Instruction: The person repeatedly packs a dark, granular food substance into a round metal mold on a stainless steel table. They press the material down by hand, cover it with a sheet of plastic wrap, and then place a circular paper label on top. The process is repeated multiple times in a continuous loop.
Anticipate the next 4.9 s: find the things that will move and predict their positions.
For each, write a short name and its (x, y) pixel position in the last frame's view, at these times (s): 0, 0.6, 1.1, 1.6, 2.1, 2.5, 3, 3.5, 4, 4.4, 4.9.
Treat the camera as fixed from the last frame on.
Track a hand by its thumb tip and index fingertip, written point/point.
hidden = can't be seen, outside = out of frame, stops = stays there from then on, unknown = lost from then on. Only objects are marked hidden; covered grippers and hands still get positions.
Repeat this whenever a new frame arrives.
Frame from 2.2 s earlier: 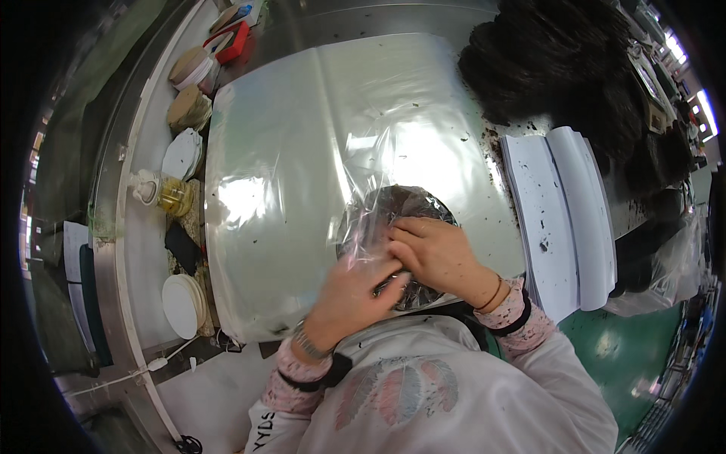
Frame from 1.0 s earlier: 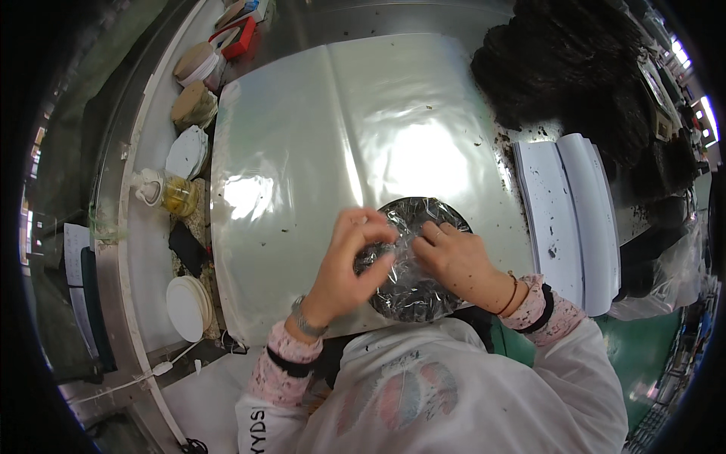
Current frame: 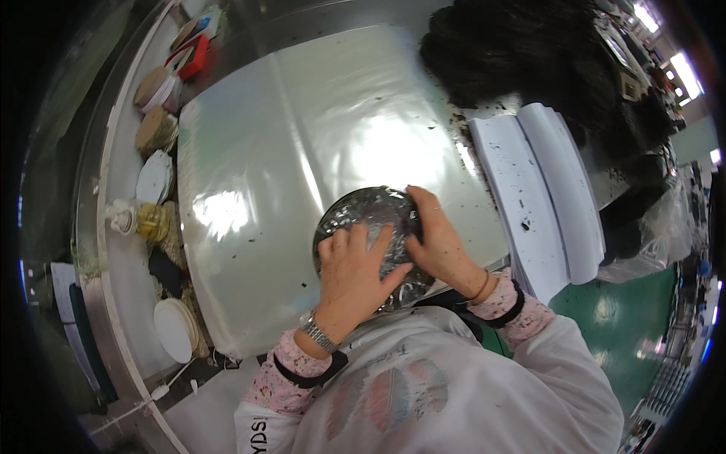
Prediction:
round metal mold: (375, 251) (374, 252) (374, 252) (374, 252) (374, 252) (374, 252) (374, 252) (377, 253) (387, 249) (390, 258) (443, 281)
plastic-wrapped dark seaweed cake: (375, 249) (374, 248) (374, 248) (374, 248) (374, 248) (374, 248) (374, 248) (378, 247) (383, 247) (388, 254) (400, 240)
round printed paper label: hidden hidden hidden (616, 113) (379, 259) (377, 255) (379, 255) (374, 252) (376, 254) (385, 262) (404, 246)
left hand: (405, 269)/(389, 229) (396, 271)/(388, 232) (396, 272)/(386, 231) (402, 268)/(388, 231) (390, 283)/(383, 249) (393, 281)/(384, 253) (361, 304)/(357, 278) (368, 301)/(366, 277) (312, 221)/(321, 204) (340, 229)/(341, 219) (476, 315)/(491, 290)
right hand: (414, 233)/(412, 190) (538, 185)/(543, 173) (526, 145)/(532, 133) (642, 129)/(636, 124) (426, 285)/(403, 252) (387, 277)/(373, 220) (369, 272)/(363, 203) (362, 305)/(336, 241) (369, 361)/(340, 291) (367, 299)/(349, 248) (382, 263)/(371, 222)

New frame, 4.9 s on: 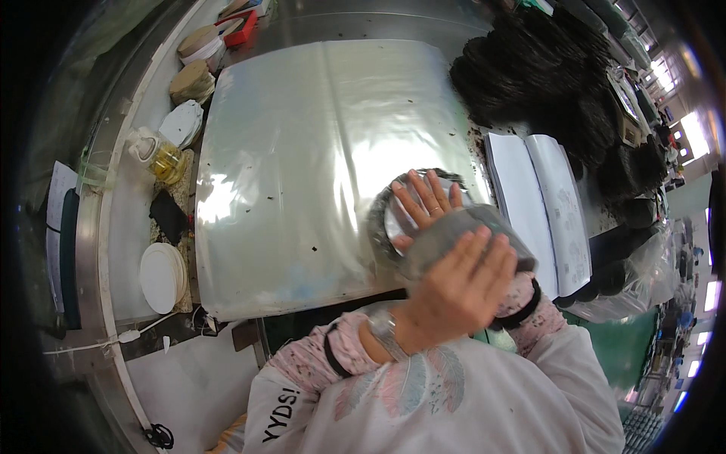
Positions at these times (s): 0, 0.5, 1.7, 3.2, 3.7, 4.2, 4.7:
round metal mold: (463, 247) (319, 251) (351, 147) stops
dark round seaweed disc: hidden hidden hidden hidden (594, 124) (598, 135) (515, 179)
left hand: (494, 275)/(510, 250) (261, 223)/(260, 215) (461, 235)/(456, 226) (305, 288)/(293, 251) (275, 276)/(275, 265) (259, 280)/(267, 261) (169, 274)/(154, 269)
right hand: (400, 236)/(399, 195) (454, 204)/(445, 191) (393, 89)/(387, 78) (438, 242)/(437, 210) (576, 135)/(600, 117) (602, 136)/(617, 127) (508, 224)/(524, 190)

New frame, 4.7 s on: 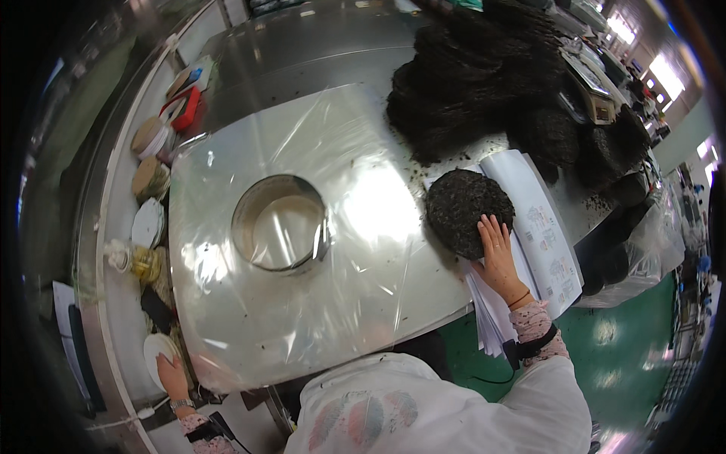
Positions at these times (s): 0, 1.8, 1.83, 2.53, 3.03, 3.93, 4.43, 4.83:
round metal mold: (281, 224) (281, 224) (281, 224) (281, 224) (313, 289) (320, 289) stops
clear plastic wrap sheet: (301, 238) (301, 238) (301, 238) (301, 238) (327, 283) (317, 279) stops
dark round seaweed disc: (468, 212) (281, 219) (282, 218) (316, 250) (322, 285) stops
left hand: (172, 359)/(159, 356) (289, 258)/(254, 211) (291, 257)/(257, 215) (319, 295)/(307, 255) (378, 355)/(382, 344) (348, 212)/(344, 182) (302, 171)/(292, 151) (355, 318)/(359, 293)
right hand: (472, 260)/(480, 223) (315, 240)/(289, 187) (314, 238)/(293, 190) (334, 259)/(328, 248) (339, 305)/(331, 263) (315, 312)/(302, 268) (309, 300)/(297, 261) (343, 218)/(341, 211)

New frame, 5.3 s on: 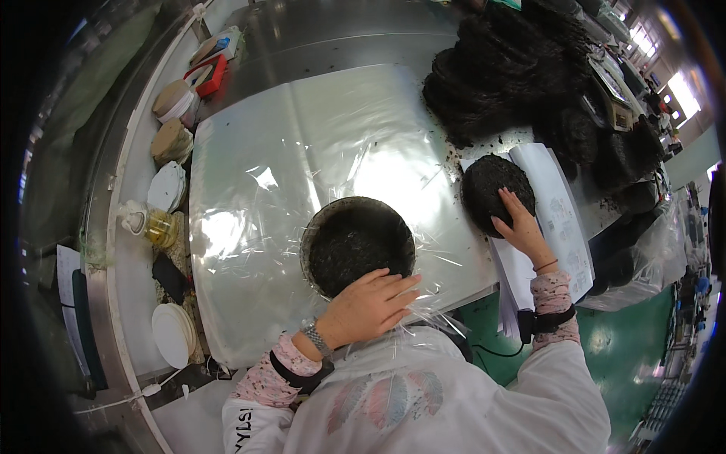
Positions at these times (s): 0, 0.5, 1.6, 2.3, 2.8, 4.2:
dark round seaweed disc: (498, 195) (490, 199) (497, 200) (352, 242) (346, 253) (350, 232)
left hand: (403, 310)/(411, 293) (340, 283)/(339, 262) (370, 300)/(368, 276) (315, 244)/(289, 221) (366, 270)/(363, 259) (341, 327)/(336, 309)
right hand: (491, 228)/(498, 195) (491, 215)/(486, 183) (494, 241)/(493, 198) (401, 208)/(398, 194) (373, 240)/(386, 188) (339, 267)/(321, 225)

